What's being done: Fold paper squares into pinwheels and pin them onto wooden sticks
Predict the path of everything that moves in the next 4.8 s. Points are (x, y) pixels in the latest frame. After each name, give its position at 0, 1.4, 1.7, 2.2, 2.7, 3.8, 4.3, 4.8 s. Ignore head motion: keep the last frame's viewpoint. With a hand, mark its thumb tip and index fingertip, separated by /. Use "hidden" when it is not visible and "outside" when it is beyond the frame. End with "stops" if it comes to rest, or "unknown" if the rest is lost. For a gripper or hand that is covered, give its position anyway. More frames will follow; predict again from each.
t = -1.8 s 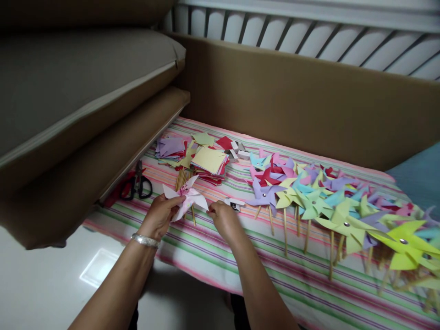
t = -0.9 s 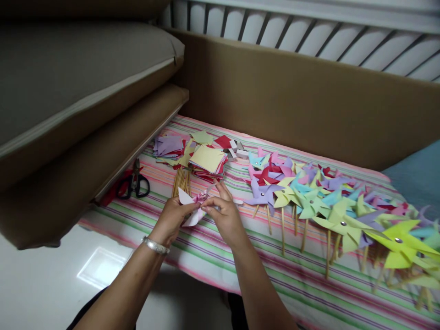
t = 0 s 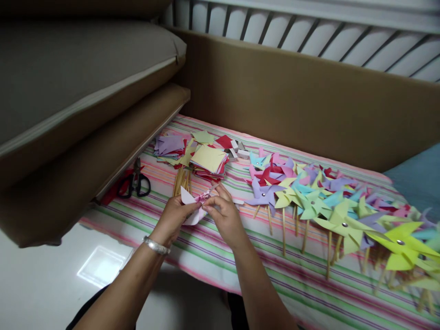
pale pink patterned paper pinwheel: (196, 204) (200, 204) (200, 204) (200, 204) (198, 204) (151, 185) (162, 188) (162, 190)
left hand: (205, 202)/(202, 200) (209, 205)/(206, 203) (209, 205)/(205, 204) (208, 205)/(205, 204) (207, 205)/(206, 200) (153, 187)/(151, 181) (164, 190)/(160, 188) (164, 190)/(160, 188)
right hand: (205, 206)/(203, 206) (208, 203)/(209, 205) (208, 203)/(209, 205) (207, 204)/(208, 206) (206, 203)/(206, 202) (203, 220)/(206, 226) (200, 211)/(200, 214) (200, 203)/(201, 204)

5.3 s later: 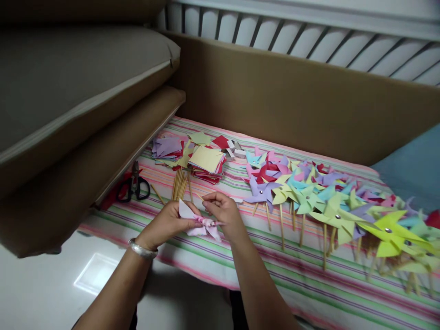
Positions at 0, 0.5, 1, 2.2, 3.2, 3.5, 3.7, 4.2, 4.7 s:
pale pink patterned paper pinwheel: (199, 222) (205, 212) (202, 211) stops
left hand: (202, 221)/(200, 218) (198, 205)/(200, 205) (194, 205)/(195, 203) stops

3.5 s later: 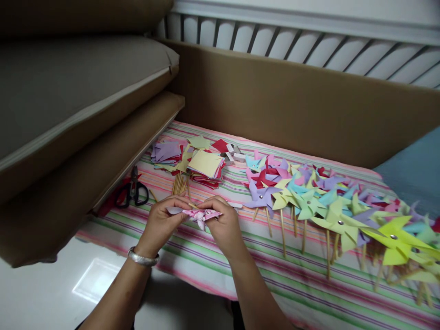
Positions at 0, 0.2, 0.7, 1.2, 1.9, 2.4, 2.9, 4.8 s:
pale pink patterned paper pinwheel: (199, 215) (200, 217) (200, 216) (199, 216) (199, 216) (198, 218) (198, 217) (190, 213)
right hand: (201, 212)/(197, 209) (200, 211)/(197, 209) (200, 211)/(197, 209) (199, 212)/(196, 209) (199, 211)/(196, 209) (198, 213)/(195, 212) (197, 212)/(194, 211) (196, 209)/(191, 200)

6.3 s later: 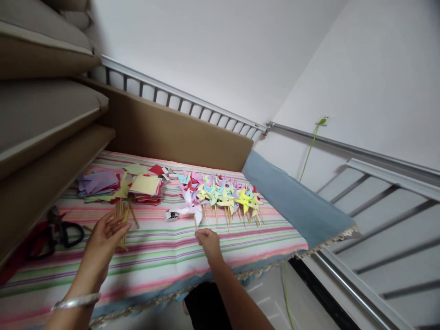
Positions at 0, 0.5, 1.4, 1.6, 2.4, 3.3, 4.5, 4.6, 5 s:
pale pink patterned paper pinwheel: (192, 209) (197, 201) (196, 204) stops
wooden stick: (196, 225) (201, 221) (206, 220) stops
pale yellow paper square: (146, 184) (146, 184) (146, 184) (146, 184) (144, 183) (144, 183) (143, 222) (151, 223) (163, 222)
left hand: (132, 223)/(119, 209) (127, 222)/(119, 211) (72, 234)/(65, 231) unknown
right hand: (196, 233)/(195, 236) (200, 223)/(201, 223) (147, 240)/(144, 240) (147, 222)/(143, 222) (137, 193)/(141, 187) (138, 187)/(138, 192) (157, 211)/(154, 207) (160, 210)/(157, 209) (167, 210)/(166, 212)

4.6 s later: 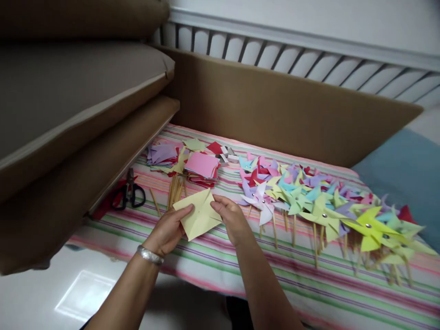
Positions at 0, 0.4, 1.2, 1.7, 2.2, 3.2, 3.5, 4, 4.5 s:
pale yellow paper square: (198, 214) (217, 217) (201, 202) (185, 198) (194, 202) (203, 213) (205, 215) (212, 202) (199, 202)
left hand: (195, 205)/(199, 199) (209, 208)/(211, 205) (192, 198)/(202, 199) (187, 201)/(188, 192) (196, 204)/(195, 191) (204, 216)/(204, 206) (208, 219)/(207, 210) (203, 207)/(203, 205) (200, 207)/(199, 208)
right hand: (211, 201)/(207, 196) (220, 204)/(218, 204) (212, 209)/(201, 207) (202, 213)/(195, 213) (203, 210)/(202, 212) (208, 211)/(211, 195) (205, 216)/(211, 194) (214, 201)/(226, 187) (203, 202)/(213, 189)

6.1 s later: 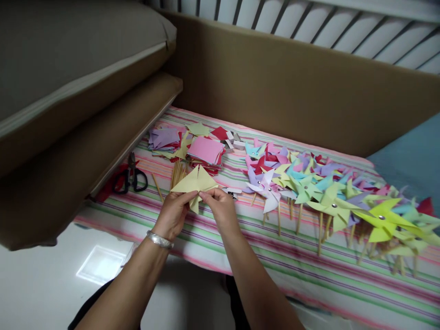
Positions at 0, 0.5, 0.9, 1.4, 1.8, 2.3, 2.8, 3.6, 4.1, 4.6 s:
pale yellow paper square: (197, 187) (193, 186) (205, 200) (219, 188) (211, 187) (189, 184) (188, 185) (200, 187) (199, 187) (209, 205)
left hand: (200, 191)/(200, 187) (197, 191)/(197, 186) (208, 206)/(209, 202) (206, 191)/(209, 187) (204, 192)/(205, 191) (188, 184)/(187, 176) (188, 185)/(187, 178) (202, 189)/(201, 187) (201, 190)/(200, 187) (210, 206)/(206, 206)
right hand: (200, 192)/(202, 197) (204, 192)/(207, 190) (208, 203)/(211, 180) (218, 188)/(227, 177) (212, 188)/(223, 177) (211, 189)/(215, 176) (196, 200)/(190, 198) (203, 190)/(206, 199) (202, 191)/(203, 197) (208, 203)/(211, 182)

